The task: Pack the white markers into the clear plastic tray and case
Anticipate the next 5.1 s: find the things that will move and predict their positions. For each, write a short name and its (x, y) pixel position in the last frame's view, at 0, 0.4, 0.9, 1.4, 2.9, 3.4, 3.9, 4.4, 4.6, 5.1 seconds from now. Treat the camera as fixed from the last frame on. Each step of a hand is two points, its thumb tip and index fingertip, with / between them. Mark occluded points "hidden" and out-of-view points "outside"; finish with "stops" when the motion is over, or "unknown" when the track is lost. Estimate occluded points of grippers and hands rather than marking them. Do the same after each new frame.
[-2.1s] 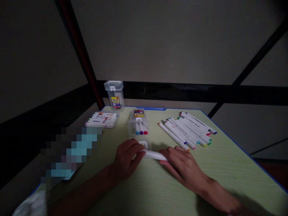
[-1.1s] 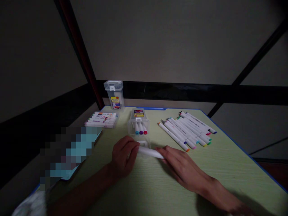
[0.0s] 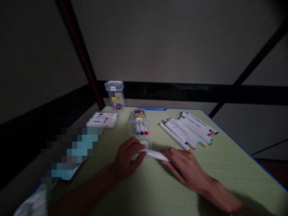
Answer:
white marker with yellow cap: (150, 154) (150, 154) (150, 155) (151, 158) (149, 155) (147, 151) (146, 150) (146, 150) stops
left hand: (144, 152)/(146, 151) (143, 154)/(149, 152) (143, 154)/(149, 152) (148, 160)/(153, 158) (147, 153)/(150, 154) (141, 146)/(144, 149) (138, 144)/(142, 147) (139, 144)/(143, 148) stops
right hand: (165, 162)/(159, 156) (164, 163)/(158, 157) (163, 163)/(158, 158) (159, 164)/(161, 165) (159, 163)/(157, 160) (162, 159)/(155, 153) (163, 159)/(155, 151) (164, 160)/(155, 153) stops

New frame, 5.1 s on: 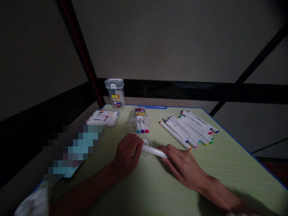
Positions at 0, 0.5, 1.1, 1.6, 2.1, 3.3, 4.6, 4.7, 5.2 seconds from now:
white marker with yellow cap: (149, 149) (148, 150) (149, 151) (149, 153) (150, 153) (150, 154) (151, 153) (152, 153) (153, 155)
left hand: (141, 143)/(145, 147) (142, 143)/(145, 149) (141, 143)/(146, 144) (142, 143)/(147, 146) (142, 143)/(147, 147) (144, 145)/(148, 149) (147, 148)/(149, 150) (151, 151)/(150, 152) (155, 157)/(150, 153)
right hand: (164, 159)/(157, 153) (163, 160)/(157, 155) (162, 163)/(155, 155) (161, 166)/(153, 156) (161, 165)/(154, 156) (160, 164)/(154, 157) (161, 162)/(156, 157) (161, 161)/(157, 157) (161, 162)/(159, 159)

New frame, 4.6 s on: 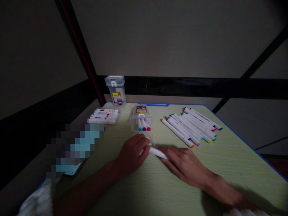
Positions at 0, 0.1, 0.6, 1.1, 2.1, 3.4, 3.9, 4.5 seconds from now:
white marker with yellow cap: (153, 151) (154, 151) (155, 152) (156, 153) (156, 158) stops
left hand: (149, 146)/(151, 148) (153, 149)/(152, 150) (158, 155)/(152, 150) (158, 156)/(152, 151) (158, 162)/(151, 156) stops
right hand: (163, 160)/(158, 154) (164, 159)/(159, 155) (163, 159)/(161, 156) (164, 161)/(163, 161) (165, 166)/(161, 160) (164, 165)/(161, 161) stops

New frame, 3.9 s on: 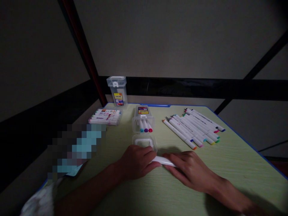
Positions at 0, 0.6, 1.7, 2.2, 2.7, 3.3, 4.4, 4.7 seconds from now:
right hand: (166, 166)/(163, 163) (167, 166)/(164, 164) (166, 165)/(166, 165) (164, 166)/(169, 168) (164, 166)/(169, 168) (164, 166)/(168, 168) (166, 167)/(167, 166) (165, 164)/(166, 163)

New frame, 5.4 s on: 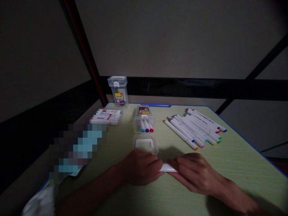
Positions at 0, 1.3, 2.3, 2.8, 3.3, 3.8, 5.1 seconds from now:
white marker with yellow cap: (164, 167) (165, 170) (163, 160) (160, 153) (163, 150) (162, 150) (160, 145)
left hand: (164, 173)/(159, 166) (162, 172)/(157, 169) (163, 163)/(158, 158) (161, 158)/(151, 151) (156, 152)/(157, 146) (156, 154)/(159, 145) (153, 145)/(149, 139)
right hand: (173, 171)/(169, 167) (170, 173)/(166, 172) (169, 165)/(163, 159) (173, 161)/(168, 155) (176, 156)/(170, 151) (176, 155)/(171, 151) (177, 153)/(173, 151)

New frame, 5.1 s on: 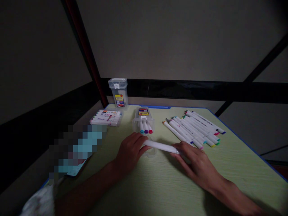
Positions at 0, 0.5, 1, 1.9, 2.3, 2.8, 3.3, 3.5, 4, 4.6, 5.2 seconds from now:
white marker with yellow cap: (158, 146) (157, 149) (156, 160) (142, 149) (140, 137) (139, 131) (138, 129) (138, 128) (138, 127) (138, 125) (138, 123)
left hand: (151, 146)/(148, 140) (154, 153)/(151, 147) (151, 167)/(155, 166) (147, 161)/(149, 159) (140, 144)/(146, 144) (142, 139)/(144, 136) (142, 137)/(143, 134) (141, 137)/(144, 134) (141, 135)/(141, 132) (140, 135)/(141, 129) (142, 138)/(143, 125)
right hand: (175, 154)/(171, 152) (173, 151)/(171, 150) (171, 153)/(166, 143) (167, 157)/(162, 146) (166, 160)/(160, 150) (165, 164)/(158, 156) (165, 164)/(159, 161) (164, 164)/(160, 164) (164, 165)/(162, 166) stops

